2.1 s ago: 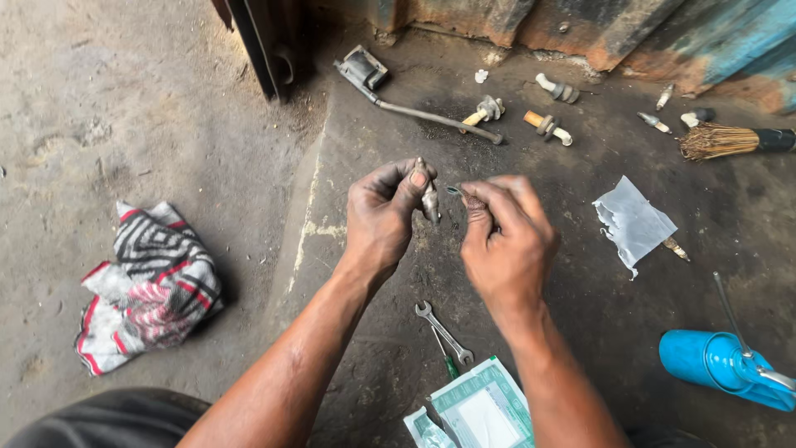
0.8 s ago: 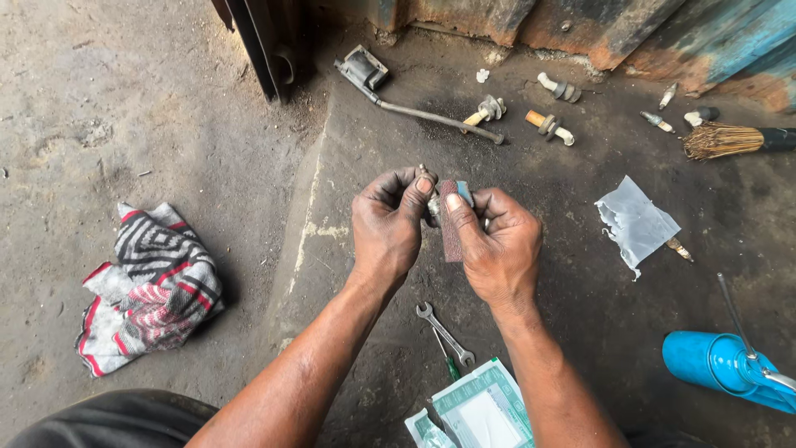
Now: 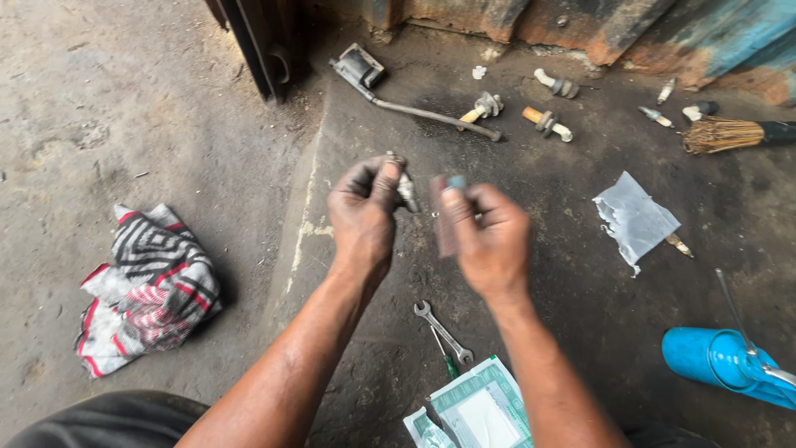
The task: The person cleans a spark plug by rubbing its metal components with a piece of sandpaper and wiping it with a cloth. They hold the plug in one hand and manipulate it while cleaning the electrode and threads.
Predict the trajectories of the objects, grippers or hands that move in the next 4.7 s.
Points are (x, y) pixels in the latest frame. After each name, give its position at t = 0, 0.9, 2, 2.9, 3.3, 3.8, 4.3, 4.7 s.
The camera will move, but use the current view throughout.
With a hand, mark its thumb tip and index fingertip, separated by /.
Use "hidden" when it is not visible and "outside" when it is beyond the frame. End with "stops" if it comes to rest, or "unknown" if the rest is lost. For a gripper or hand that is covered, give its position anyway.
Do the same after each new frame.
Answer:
white ceramic and metal spark plug: (404, 187) (418, 197) (405, 176) (441, 198) (440, 195) (424, 184) (446, 185) (432, 173)
folded piece of reddish-brown and blue sandpaper: (445, 214) (444, 199) (452, 213) (461, 200) (461, 194) (443, 210) (460, 204) (447, 214)
left hand: (394, 166)/(401, 165) (414, 175)/(417, 176) (395, 155)/(406, 152) (433, 188)/(433, 185) (441, 195)/(442, 194) (414, 167)/(425, 160) (450, 193)/(450, 163) (431, 181)/(431, 155)
right hand: (445, 195)/(442, 208) (431, 198)/(437, 211) (458, 194)/(453, 197) (453, 183)/(453, 199) (453, 183)/(456, 193) (446, 192)/(442, 187) (467, 185)/(468, 192) (457, 192)/(460, 199)

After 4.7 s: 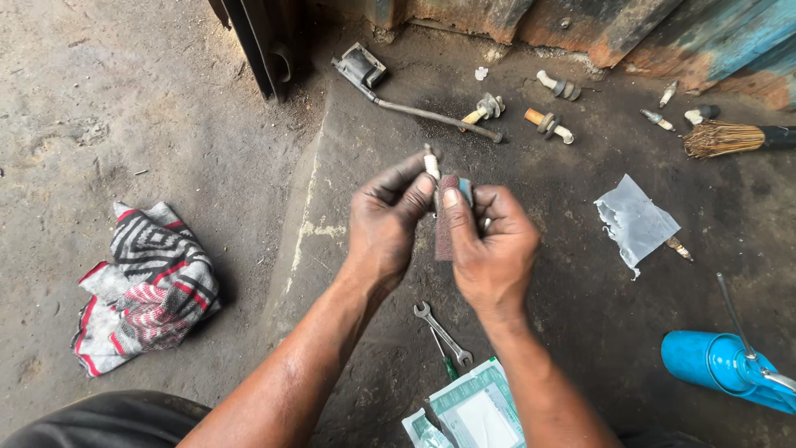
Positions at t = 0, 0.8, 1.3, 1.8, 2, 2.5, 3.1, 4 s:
white ceramic and metal spark plug: (433, 174) (439, 179) (445, 182) (466, 200) (452, 196) (449, 187) (469, 212) (437, 190)
folded piece of reddish-brown and blue sandpaper: (448, 215) (453, 213) (462, 208) (487, 187) (470, 200) (512, 187) (493, 192) (456, 212)
left hand: (431, 182)/(432, 156) (435, 187)/(437, 159) (449, 193)/(446, 161) (463, 210)/(461, 178) (455, 202)/(451, 171) (448, 193)/(448, 161) (461, 215)/(461, 187) (440, 199)/(439, 176)
right hand: (458, 193)/(461, 200) (461, 189)/(467, 206) (471, 186)/(476, 200) (485, 176)/(486, 189) (472, 182)/(476, 199) (522, 168)/(516, 175) (496, 166)/(495, 184) (467, 189)/(471, 205)

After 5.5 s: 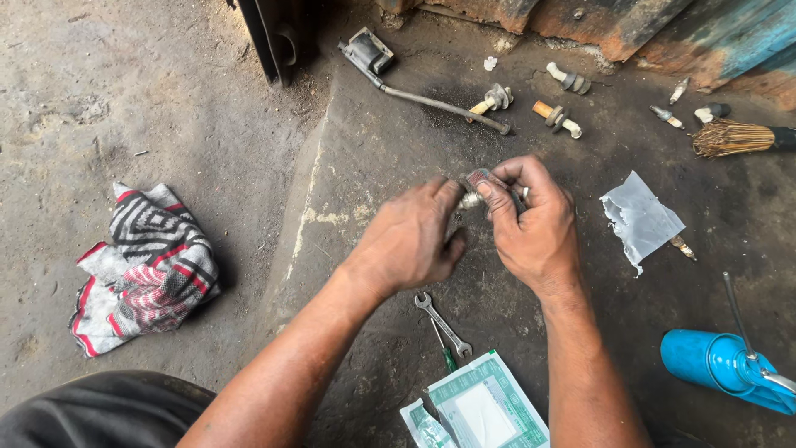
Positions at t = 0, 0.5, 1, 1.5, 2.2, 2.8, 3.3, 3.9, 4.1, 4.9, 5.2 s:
white ceramic and metal spark plug: (470, 199) (468, 187) (472, 203) (465, 190) (457, 185) (436, 176) (449, 188) (444, 187) stops
folded piece of reddish-brown and blue sandpaper: (483, 180) (494, 173) (492, 186) (486, 174) (511, 168) (483, 173) (470, 187) (468, 183) (479, 186) (459, 182) (459, 180)
left hand: (459, 233)/(456, 183) (463, 195)/(457, 205) (465, 220)/(460, 218) (449, 206)/(451, 195) (444, 197)/(443, 193) (425, 162)/(444, 165) (442, 171)/(457, 166) (437, 170)/(453, 168) (435, 168)/(450, 167) (439, 169)/(454, 169) (441, 170)/(451, 171)
right hand: (484, 181)/(497, 182) (497, 179)/(500, 172) (479, 181)/(486, 188) (485, 178)/(481, 177) (500, 175)/(501, 174) (482, 184)/(479, 174) (468, 194)/(468, 187) (470, 193)/(470, 184) (483, 185)/(481, 177) (469, 187)/(466, 178) (469, 187)/(464, 177)

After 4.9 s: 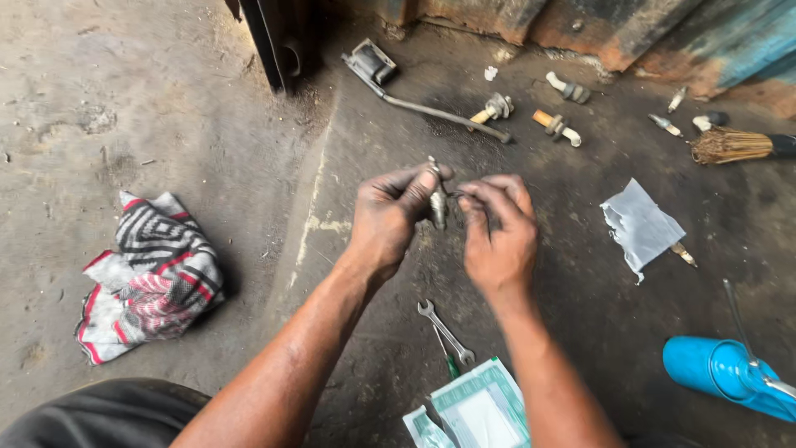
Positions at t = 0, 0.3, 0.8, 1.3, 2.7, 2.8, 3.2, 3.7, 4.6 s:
white ceramic and metal spark plug: (437, 194) (441, 198) (444, 201) (439, 203) (440, 182) (442, 189) (438, 187) (447, 198) (488, 215)
folded piece of reddish-brown and blue sandpaper: (459, 193) (458, 191) (458, 205) (471, 195) (457, 218) (463, 216) (509, 208) (516, 208) (514, 193)
left hand: (439, 180)/(454, 180) (441, 181)/(451, 182) (439, 180)/(449, 185) (439, 181)/(449, 187) (447, 184)/(447, 178) (453, 187)/(451, 181) (440, 184)/(446, 175) (449, 191)/(455, 186) (488, 222)/(490, 208)
right hand: (469, 198)/(465, 189) (468, 198)/(463, 188) (461, 209)/(463, 201) (473, 203)/(472, 194) (463, 195)/(464, 188) (469, 196)/(469, 197) (518, 182)/(508, 184) (529, 178)/(515, 186) (503, 186)/(501, 195)

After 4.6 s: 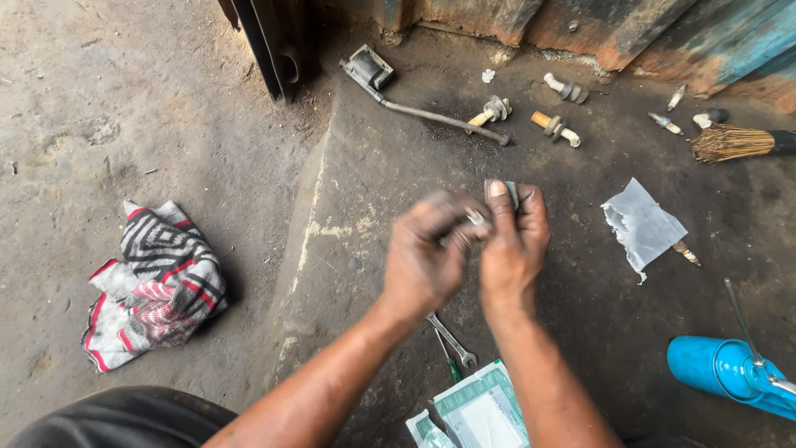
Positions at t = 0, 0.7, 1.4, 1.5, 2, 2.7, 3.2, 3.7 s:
white ceramic and metal spark plug: (476, 219) (447, 200) (443, 191) (446, 194) (503, 228) (467, 190) (479, 206) (445, 172)
folded piece of reddish-brown and blue sandpaper: (501, 197) (478, 197) (478, 217) (472, 222) (524, 201) (480, 224) (497, 206) (488, 216)
left hand: (476, 226)/(477, 212) (461, 210)/(456, 199) (433, 179)/(447, 167) (442, 187)/(449, 165) (493, 249)/(505, 203) (467, 215)/(473, 189) (475, 227)/(478, 208) (423, 177)/(433, 167)
right hand: (490, 190)/(489, 199) (472, 199)/(469, 206) (471, 206)/(469, 197) (465, 204)/(466, 199) (528, 177)/(530, 194) (496, 190)/(500, 203) (506, 188)/(512, 201) (488, 200)/(496, 203)

